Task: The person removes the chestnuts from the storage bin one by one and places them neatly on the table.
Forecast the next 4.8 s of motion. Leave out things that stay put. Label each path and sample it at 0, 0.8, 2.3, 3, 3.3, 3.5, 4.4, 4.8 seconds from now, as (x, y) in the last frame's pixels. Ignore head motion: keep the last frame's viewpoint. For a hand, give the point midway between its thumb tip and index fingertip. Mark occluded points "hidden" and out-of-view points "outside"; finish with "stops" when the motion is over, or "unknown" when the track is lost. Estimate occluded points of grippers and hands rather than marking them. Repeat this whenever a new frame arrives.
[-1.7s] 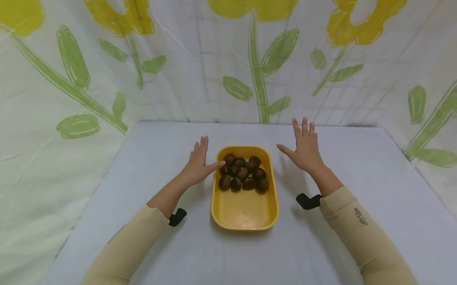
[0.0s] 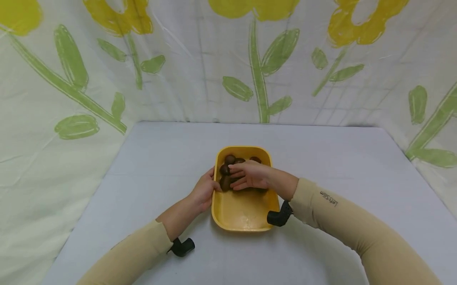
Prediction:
brown chestnut: (225, 184) (224, 183) (269, 144) (286, 148) (283, 154) (282, 156) (283, 161) (284, 162)
right hand: (227, 168) (216, 187) (266, 141) (282, 146) (280, 153) (278, 154) (279, 159) (280, 154)

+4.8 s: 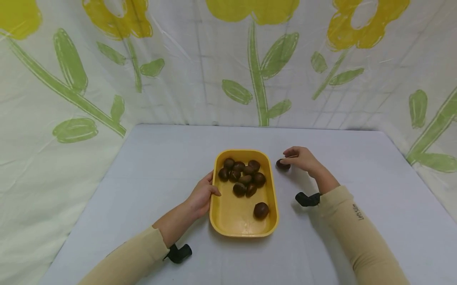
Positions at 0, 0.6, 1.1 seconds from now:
right hand: (280, 158) (260, 141) (231, 156)

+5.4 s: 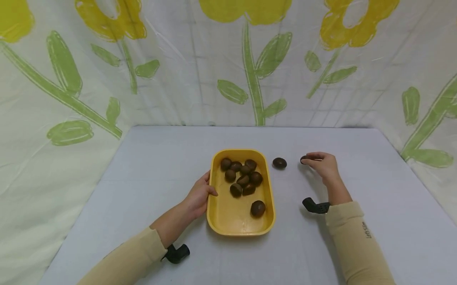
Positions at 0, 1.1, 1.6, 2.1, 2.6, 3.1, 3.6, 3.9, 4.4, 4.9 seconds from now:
right hand: (302, 158) (302, 164) (304, 158) (289, 145) (260, 142) (238, 147) (221, 154) (221, 160) (216, 171) (217, 174)

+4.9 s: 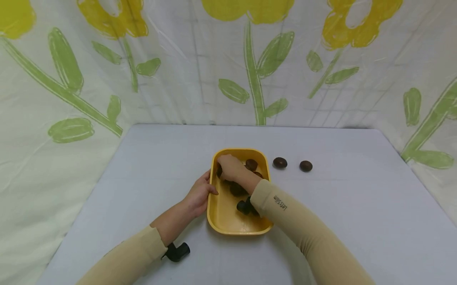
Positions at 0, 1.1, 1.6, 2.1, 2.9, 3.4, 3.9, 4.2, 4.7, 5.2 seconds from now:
brown chestnut: (221, 169) (234, 151) (261, 144) (299, 144) (337, 158) (332, 166) stops
right hand: (218, 173) (226, 153) (254, 145) (293, 143) (330, 155) (327, 165) (325, 166) (329, 160) (323, 150) (296, 141)

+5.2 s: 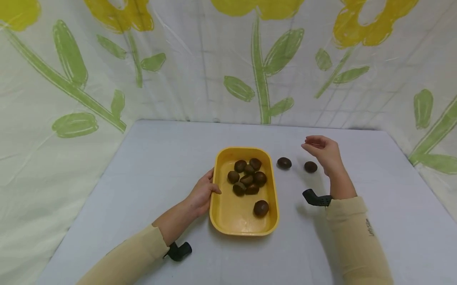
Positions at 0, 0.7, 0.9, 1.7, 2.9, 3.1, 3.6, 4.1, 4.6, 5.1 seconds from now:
brown chestnut: (233, 177) (233, 177) (233, 177) (233, 176) (234, 164) (238, 162) (260, 155) (297, 153) (334, 157) (358, 164)
right hand: (302, 141) (259, 139) (245, 149) (227, 172) (226, 166) (231, 163) (254, 154) (292, 151) (329, 154) (352, 162)

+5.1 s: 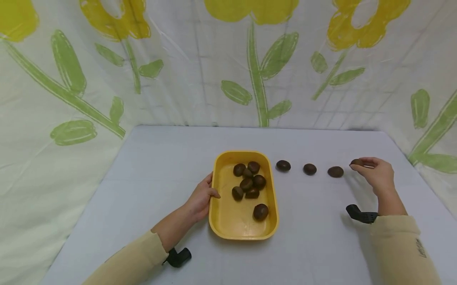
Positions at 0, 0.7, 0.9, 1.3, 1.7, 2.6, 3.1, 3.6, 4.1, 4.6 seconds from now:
brown chestnut: (356, 165) (361, 173) stops
right hand: (351, 163) (360, 170) (361, 169) (363, 163) (348, 156) (311, 152) (286, 143) (261, 145) (237, 156) (229, 163)

